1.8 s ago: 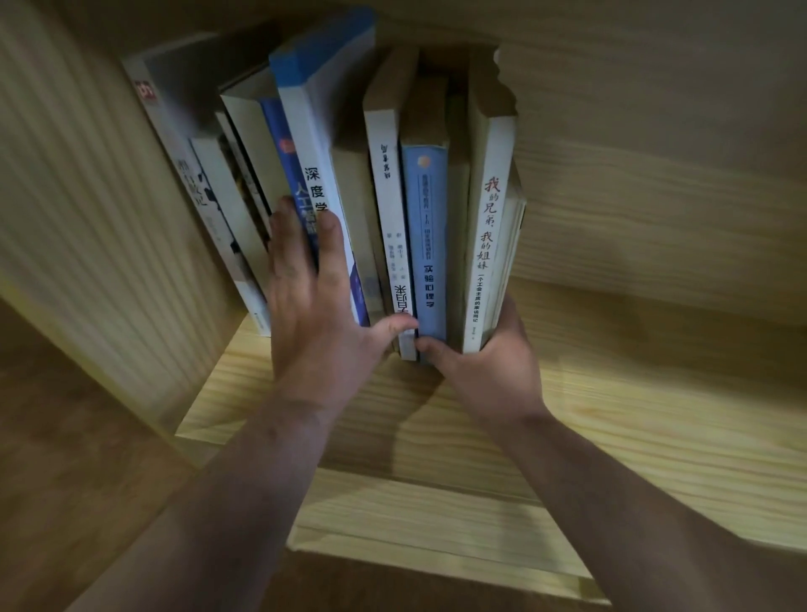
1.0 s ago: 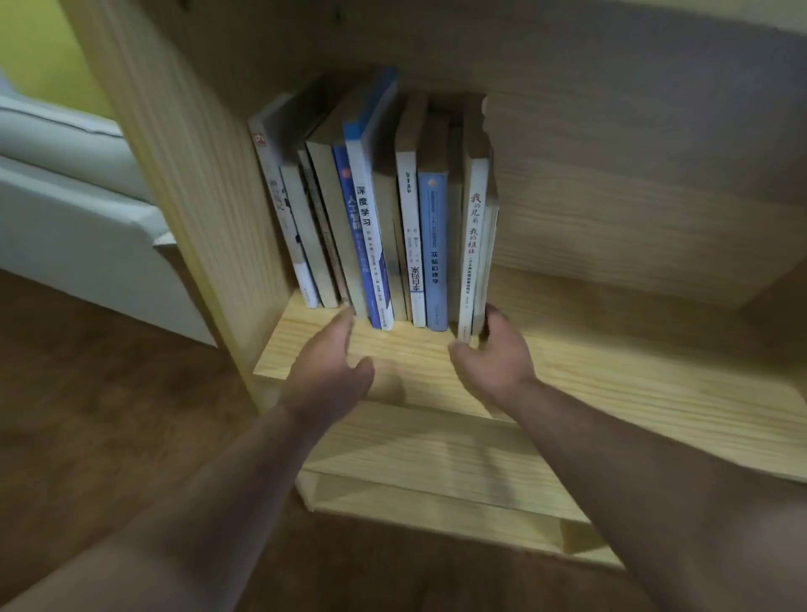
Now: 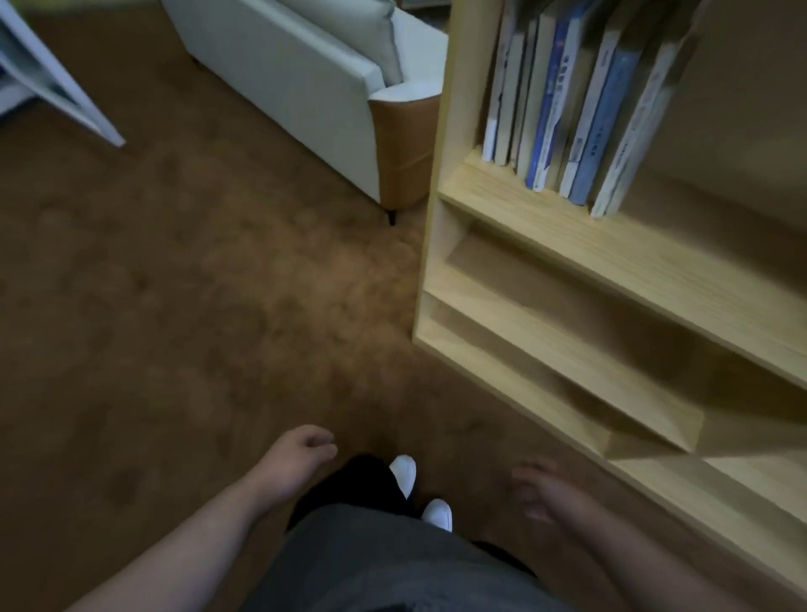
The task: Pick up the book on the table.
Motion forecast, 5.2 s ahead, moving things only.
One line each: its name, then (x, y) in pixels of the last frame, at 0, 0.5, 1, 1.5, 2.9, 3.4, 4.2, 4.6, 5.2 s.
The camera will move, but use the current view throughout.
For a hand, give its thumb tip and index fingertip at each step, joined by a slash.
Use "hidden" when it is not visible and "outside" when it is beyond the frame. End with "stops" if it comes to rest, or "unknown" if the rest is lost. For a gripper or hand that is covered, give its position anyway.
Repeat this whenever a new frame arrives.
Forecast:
left hand: (336, 445)/(337, 440) (214, 437)/(219, 436) (174, 311)/(178, 314) (223, 175)/(225, 181) (452, 45)/(452, 52) (527, 6)/(525, 13) outside outside outside
right hand: (516, 478)/(519, 475) (419, 396)/(418, 403) (334, 270)/(337, 273) (357, 179)/(357, 180) (525, 77)/(523, 84) (615, 51)/(612, 58) outside outside outside

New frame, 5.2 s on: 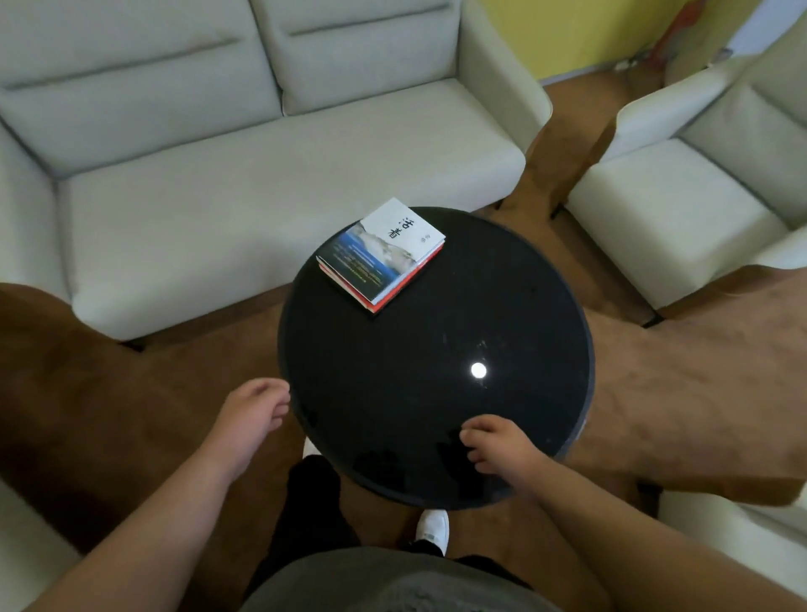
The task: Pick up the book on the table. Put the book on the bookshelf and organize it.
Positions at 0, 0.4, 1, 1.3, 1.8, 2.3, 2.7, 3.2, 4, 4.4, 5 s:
white and blue book titled 活着: (381, 249) (378, 246) (387, 264) (370, 285) (374, 320) (464, 496) outside outside outside hidden hidden
pair of red books: (391, 294) (356, 290) (357, 311) (339, 338) (348, 279) (458, 409) outside outside outside hidden hidden
left hand: (285, 384)/(292, 385) (322, 246)/(316, 240) (357, 241)/(346, 252) (355, 252)/(338, 272) (354, 289)/(352, 291) (455, 468)/(452, 463) outside outside unknown
right hand: (464, 437)/(461, 431) (382, 294)/(396, 301) (387, 260)/(390, 277) (378, 269)/(372, 288) (389, 311)/(393, 317) (497, 527)/(493, 521) outside outside unknown

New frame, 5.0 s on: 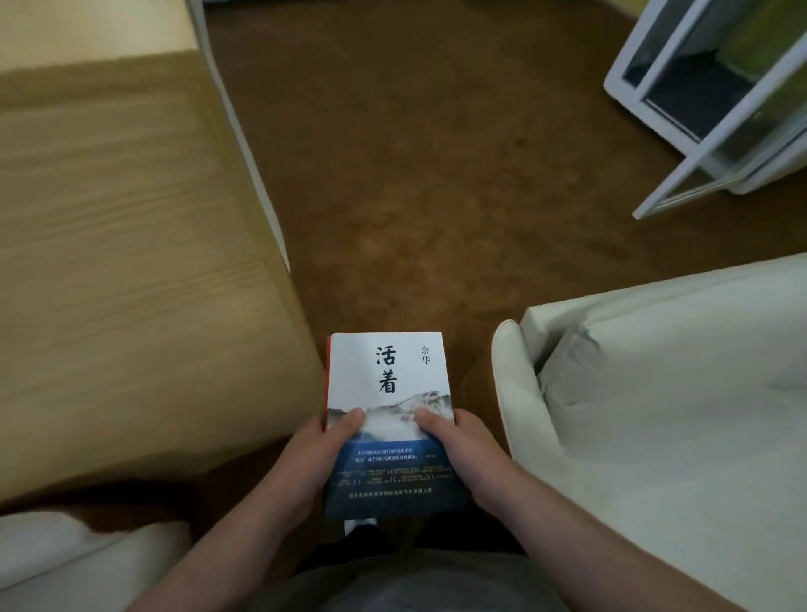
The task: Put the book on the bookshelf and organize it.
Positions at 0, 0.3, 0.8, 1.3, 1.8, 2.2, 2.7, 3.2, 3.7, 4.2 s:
white and blue book titled 活着: (391, 420) (437, 333) (486, 244) (456, 168) (393, 85) (341, 40) (254, 34) (144, 39) (64, 69) outside
pair of red books: (329, 379) (385, 290) (446, 212) (426, 145) (357, 69) (301, 31) (215, 38) (108, 52) hidden hidden
left hand: (364, 411)/(365, 412) (414, 319)/(407, 327) (470, 229)/(462, 241) (441, 158)/(440, 169) (378, 69)/(376, 92) (326, 33)/(331, 49) (243, 32)/(250, 44) (130, 32)/(142, 59) (59, 62)/(79, 94) outside/(7, 99)
right hand: (417, 407)/(416, 413) (460, 323)/(459, 334) (503, 237)/(500, 251) (472, 163)/(471, 175) (403, 79)/(405, 92) (347, 31)/(349, 42) (254, 24)/(260, 35) (137, 26)/(146, 37) (46, 57)/(58, 68) outside

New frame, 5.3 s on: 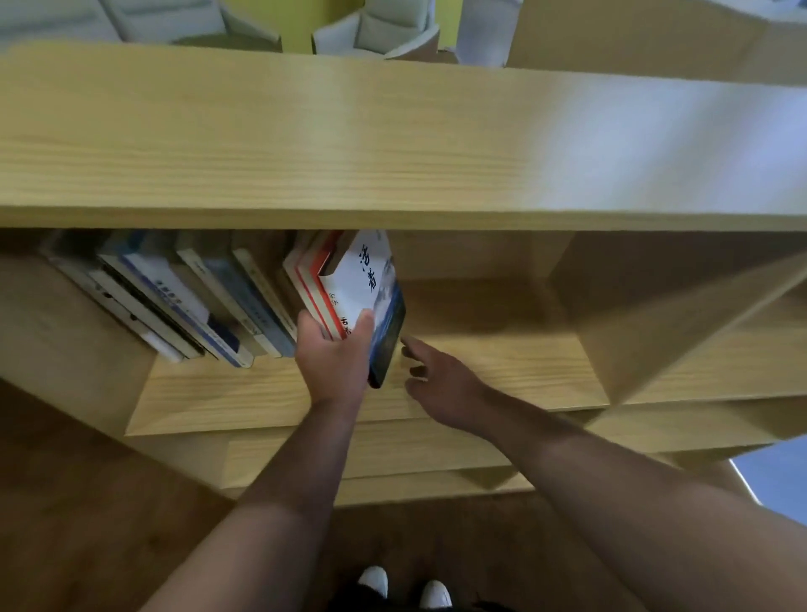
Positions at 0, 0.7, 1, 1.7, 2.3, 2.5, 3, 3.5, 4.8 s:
white and blue book titled 活着: (372, 297) (334, 290) (335, 284) (344, 278) (337, 289) (333, 304) (354, 286) (367, 273) (420, 345)
pair of red books: (318, 288) (304, 299) (310, 283) (322, 276) (319, 296) (316, 310) (333, 317) (329, 283) (390, 322)
left hand: (366, 313)/(346, 317) (323, 335)/(324, 343) (316, 320)/(307, 335) (267, 361)/(263, 325) (288, 384)/(279, 330) (295, 375)/(287, 334) (323, 298)/(326, 293) (355, 297)/(305, 267) (370, 281)/(391, 277)
right hand: (405, 377)/(398, 328) (326, 381)/(345, 292) (322, 354)/(337, 290) (323, 335)/(339, 295) (333, 317)/(334, 295) (327, 329)/(332, 301) (350, 316)/(343, 305) (355, 311)/(346, 296) (410, 365)/(394, 298)

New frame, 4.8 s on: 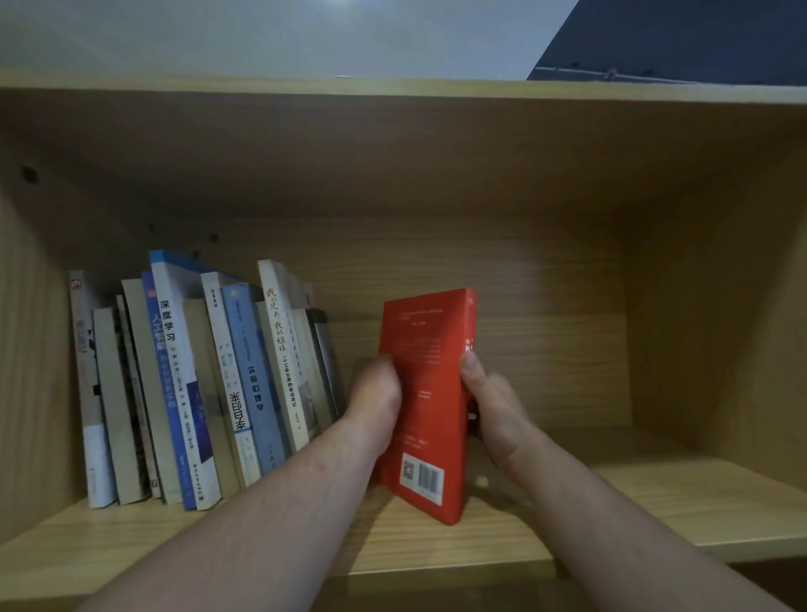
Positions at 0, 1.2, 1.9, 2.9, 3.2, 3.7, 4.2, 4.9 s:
white and blue book titled 活着: (475, 397) (453, 356) (504, 355) (430, 360) (382, 366) (356, 379) (360, 374) (358, 362)
pair of red books: (429, 401) (410, 379) (469, 374) (399, 388) (359, 374) (333, 394) (337, 388) (337, 376)
thin pale gray book with black stripe: (325, 372) (354, 398) (377, 375) (308, 319) (272, 460) (218, 382) stops
left hand: (399, 352)/(424, 370) (331, 331)/(328, 332) (369, 310)/(380, 306) (365, 343)/(345, 334) (338, 355)/(308, 285) (315, 372)/(255, 295) (322, 392)/(280, 308) (293, 309)/(254, 300)
right hand: (463, 359)/(431, 372) (412, 411)/(444, 378) (451, 393)/(483, 366) (381, 415)/(416, 367) (337, 410)/(380, 377) (321, 454)/(338, 405) (326, 441)/(331, 400) (299, 436)/(358, 343)

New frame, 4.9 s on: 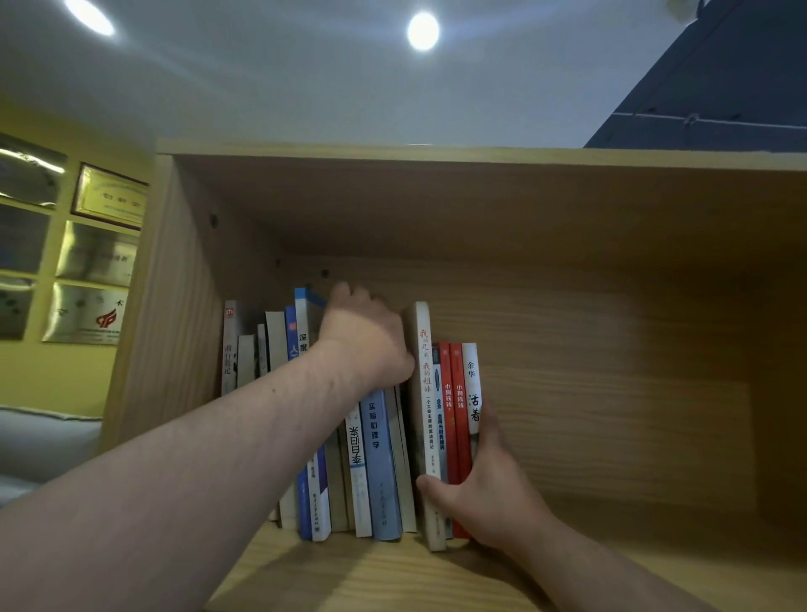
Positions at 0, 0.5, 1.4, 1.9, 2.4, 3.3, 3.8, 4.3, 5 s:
white and blue book titled 活着: (474, 410) (480, 413) (447, 409) (446, 389) (445, 366) stops
pair of red books: (454, 423) (461, 425) (428, 419) (425, 399) (423, 377) stops
white leaf-patterned book with tan band: (401, 454) (401, 449) (285, 413) (463, 434) (576, 401) (460, 383) stops
book with tan page edges: (337, 480) (337, 480) (337, 480) (337, 480) (337, 480) (337, 480) (337, 480) (343, 473) (334, 430)
left hand: (410, 350)/(372, 337) (402, 351)/(400, 339) (289, 385)/(286, 366) (414, 405)/(420, 374) (405, 437)/(368, 375) (321, 430)/(317, 388) (346, 359)/(328, 315) (342, 358)/(330, 325) (346, 351)/(313, 335)
right hand: (414, 479)/(467, 388) (422, 476)/(467, 390) (398, 467)/(430, 410) (574, 386)/(506, 408) (586, 413)/(587, 401) (348, 466)/(414, 359) (353, 457)/(432, 366) (366, 456)/(449, 362) (367, 457)/(445, 362)

